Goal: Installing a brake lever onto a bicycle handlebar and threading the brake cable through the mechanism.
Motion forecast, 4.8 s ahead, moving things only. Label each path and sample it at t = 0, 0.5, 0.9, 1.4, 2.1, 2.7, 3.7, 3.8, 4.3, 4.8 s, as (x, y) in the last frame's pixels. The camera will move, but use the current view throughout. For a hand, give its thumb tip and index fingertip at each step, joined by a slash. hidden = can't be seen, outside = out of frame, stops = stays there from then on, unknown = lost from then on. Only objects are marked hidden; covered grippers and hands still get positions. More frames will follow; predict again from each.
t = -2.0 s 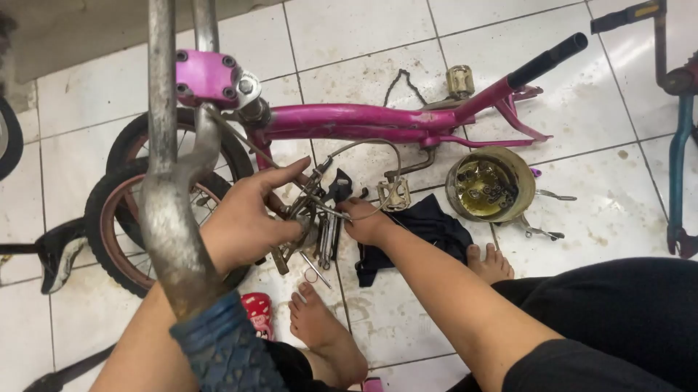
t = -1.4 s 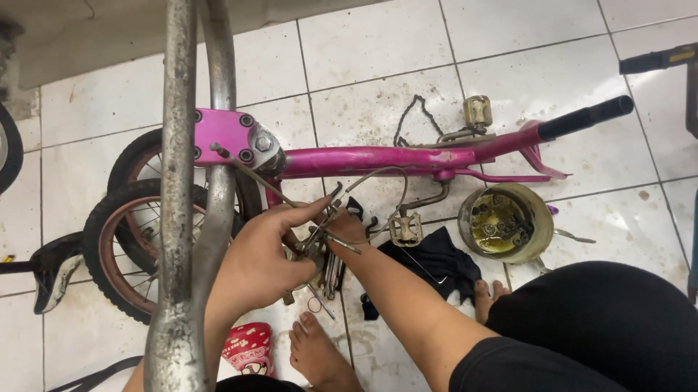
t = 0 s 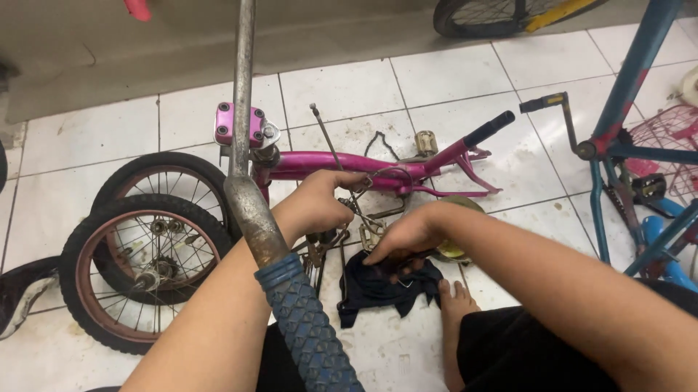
black brake lever: (401, 259) (415, 141) (397, 136) (387, 130) (359, 151) (365, 143) (362, 146) (363, 145) (373, 132) (377, 140)
rusty brake caliper with grey cable: (347, 212) (361, 205) (362, 215) (362, 214) (362, 213) (350, 222) (358, 232) (358, 232) (353, 225) (342, 230)
left hand: (342, 220)/(362, 178) (368, 192)/(377, 172) (365, 186)/(381, 173) (358, 193)/(364, 185) (360, 203)/(364, 204) (345, 172)/(351, 171) (368, 189)/(370, 192) (369, 190)/(370, 193) (359, 192)/(366, 194) (352, 198)/(358, 199)
right hand: (367, 262)/(384, 276) (398, 150)/(412, 127) (390, 151)/(389, 125) (388, 131)/(382, 118) (355, 168)/(345, 142) (370, 139)/(363, 131) (364, 146)/(359, 139) (367, 147)/(363, 134) (375, 146)/(367, 126) (384, 153)/(375, 131)

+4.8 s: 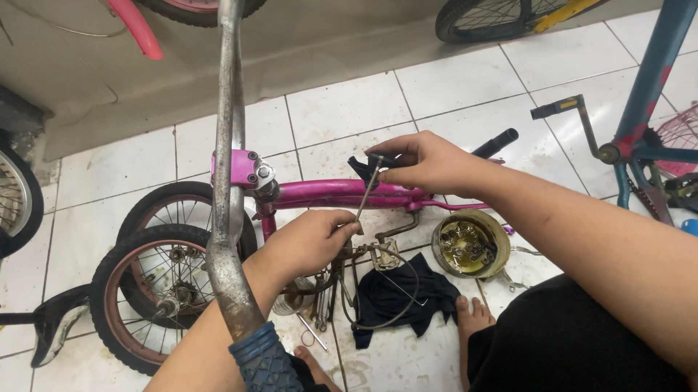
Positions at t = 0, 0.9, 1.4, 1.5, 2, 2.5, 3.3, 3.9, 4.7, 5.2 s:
black brake lever: (376, 166) (378, 165) (373, 160) (374, 160) (370, 153) (372, 151) (375, 161) (371, 161) (374, 167) (372, 173)
rusty brake caliper with grey cable: (344, 259) (341, 264) (340, 273) (342, 274) (347, 279) (346, 284) (346, 285) (348, 284) (343, 288) (343, 291)
left hand: (352, 227)/(360, 225) (343, 234)/(347, 231) (356, 232)/(364, 240) (359, 235)/(367, 243) (361, 236)/(370, 247) (365, 235)/(363, 256) (362, 239)/(361, 258) (363, 238)/(362, 255) (362, 239)/(363, 256) (360, 247)/(365, 259)
right hand: (384, 179)/(375, 155) (382, 178)/(370, 156) (385, 180)/(375, 155) (384, 182)/(377, 155) (381, 182)/(374, 145) (379, 181)/(375, 153) (385, 189)/(370, 141) (383, 181)/(366, 149) (382, 179)/(363, 155) (381, 186)/(359, 162)

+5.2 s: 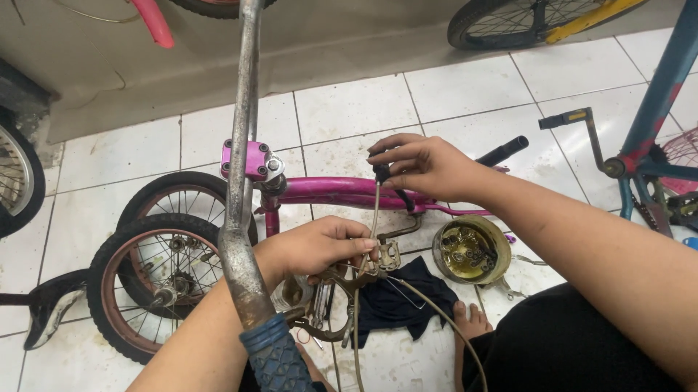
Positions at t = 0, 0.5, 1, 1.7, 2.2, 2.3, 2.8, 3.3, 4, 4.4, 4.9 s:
black brake lever: (382, 170) (380, 170) (380, 165) (380, 175) (380, 173) (380, 170) (390, 166) (381, 177) (391, 167) (389, 165) (384, 184)
rusty brake caliper with grey cable: (347, 285) (343, 285) (340, 284) (339, 293) (341, 287) (342, 286) (350, 279) (355, 260) (366, 262) stops
left hand: (367, 243)/(370, 255) (364, 239)/(369, 254) (362, 240)/(365, 256) (362, 249)/(362, 267) (369, 243)/(360, 265) (368, 238)/(360, 261) (372, 233)/(364, 256) (373, 222)/(364, 244) (384, 225)/(374, 246) (380, 222)/(374, 245) (375, 219)/(373, 241)
right hand: (391, 184)/(370, 159) (390, 182)/(367, 161) (387, 177)/(367, 150) (391, 190)/(369, 156) (385, 185)/(364, 164) (385, 181)/(364, 158) (401, 166)/(374, 153) (384, 151)/(371, 160) (389, 134)/(378, 146) (392, 132)/(380, 143) (377, 156)/(369, 170)

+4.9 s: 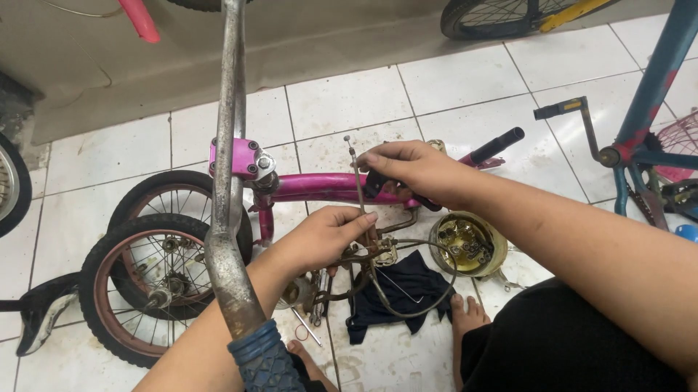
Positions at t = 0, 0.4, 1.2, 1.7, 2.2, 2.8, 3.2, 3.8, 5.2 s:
black brake lever: (377, 182) (387, 194) (404, 218) (405, 218) (383, 191) (387, 171) (388, 168) (388, 180) (386, 165)
rusty brake caliper with grey cable: (361, 259) (356, 251) (356, 240) (355, 242) (358, 256) (368, 269) (369, 266) (361, 271) (352, 271)
left hand: (369, 217)/(367, 239) (365, 207)/(369, 227) (353, 199)/(359, 216) (352, 195)/(359, 214) (368, 220)/(369, 238) (381, 231)/(380, 250) (379, 230)/(378, 250) (373, 231)/(372, 253) (367, 235)/(367, 257)
right hand: (369, 154)/(361, 167) (369, 214)/(374, 209) (390, 219)/(388, 219) (395, 215)/(393, 217) (371, 170)/(367, 162) (373, 145)/(363, 158) (376, 137)/(366, 149) (376, 165)/(369, 172) (394, 170)/(379, 147)

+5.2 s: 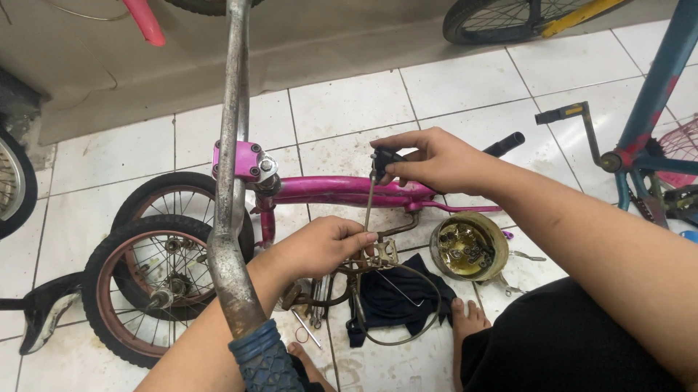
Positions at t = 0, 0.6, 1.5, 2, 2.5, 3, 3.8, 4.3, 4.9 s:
black brake lever: (385, 164) (388, 158) (380, 164) (383, 168) (386, 170) (383, 226) (372, 257) (404, 227) (498, 161)
rusty brake caliper with grey cable: (351, 270) (360, 255) (369, 243) (371, 236) (381, 244) (387, 257) (374, 245) (383, 246) (393, 247)
left hand: (366, 235)/(366, 256) (366, 217)/(368, 232) (361, 191)/(373, 206) (362, 199)/(368, 206) (329, 182)/(337, 189) (300, 154)/(319, 165) (307, 151)/(335, 144) (296, 139)/(316, 124) (279, 121)/(274, 108)
right hand: (393, 169)/(379, 146) (380, 160)/(392, 182) (354, 197)/(382, 189) (377, 204)/(380, 189) (389, 205)/(380, 191) (399, 249)/(394, 235) (380, 264)/(380, 268) (420, 243)/(419, 241) (502, 188)/(501, 185)

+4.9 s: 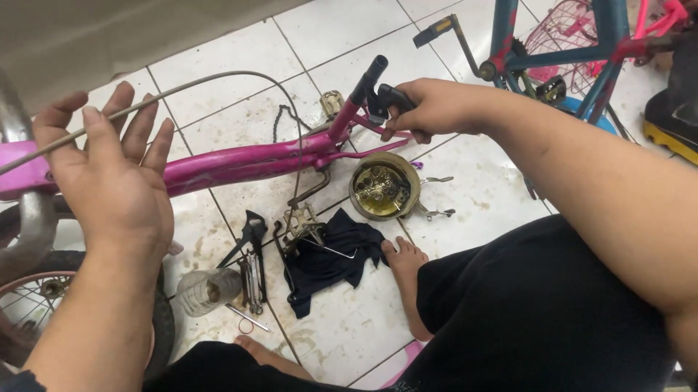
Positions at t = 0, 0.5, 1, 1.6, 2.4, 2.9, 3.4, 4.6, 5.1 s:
black brake lever: (387, 102) (359, 104) (263, 121) (225, 113) (271, 139) (300, 162) (303, 171) (301, 150) (302, 147)
rusty brake caliper with grey cable: (297, 223) (301, 227) (297, 228) (289, 237) (279, 233) (282, 225) (281, 217) (275, 220) (265, 219)
left hand: (92, 115)/(77, 99) (161, 116)/(165, 100) (198, 148)/(216, 150) (225, 142)/(207, 169) (234, 133)/(235, 143) (261, 155)/(258, 152) (266, 161)/(262, 160) (262, 151)/(265, 147) (259, 147)/(268, 136)
right hand: (398, 130)/(397, 127) (376, 123)/(373, 128) (268, 131)/(279, 148) (239, 106)/(261, 125) (280, 117)/(297, 139) (298, 134)/(302, 139) (296, 149)/(299, 157) (306, 149)/(295, 142) (308, 147)/(296, 138)

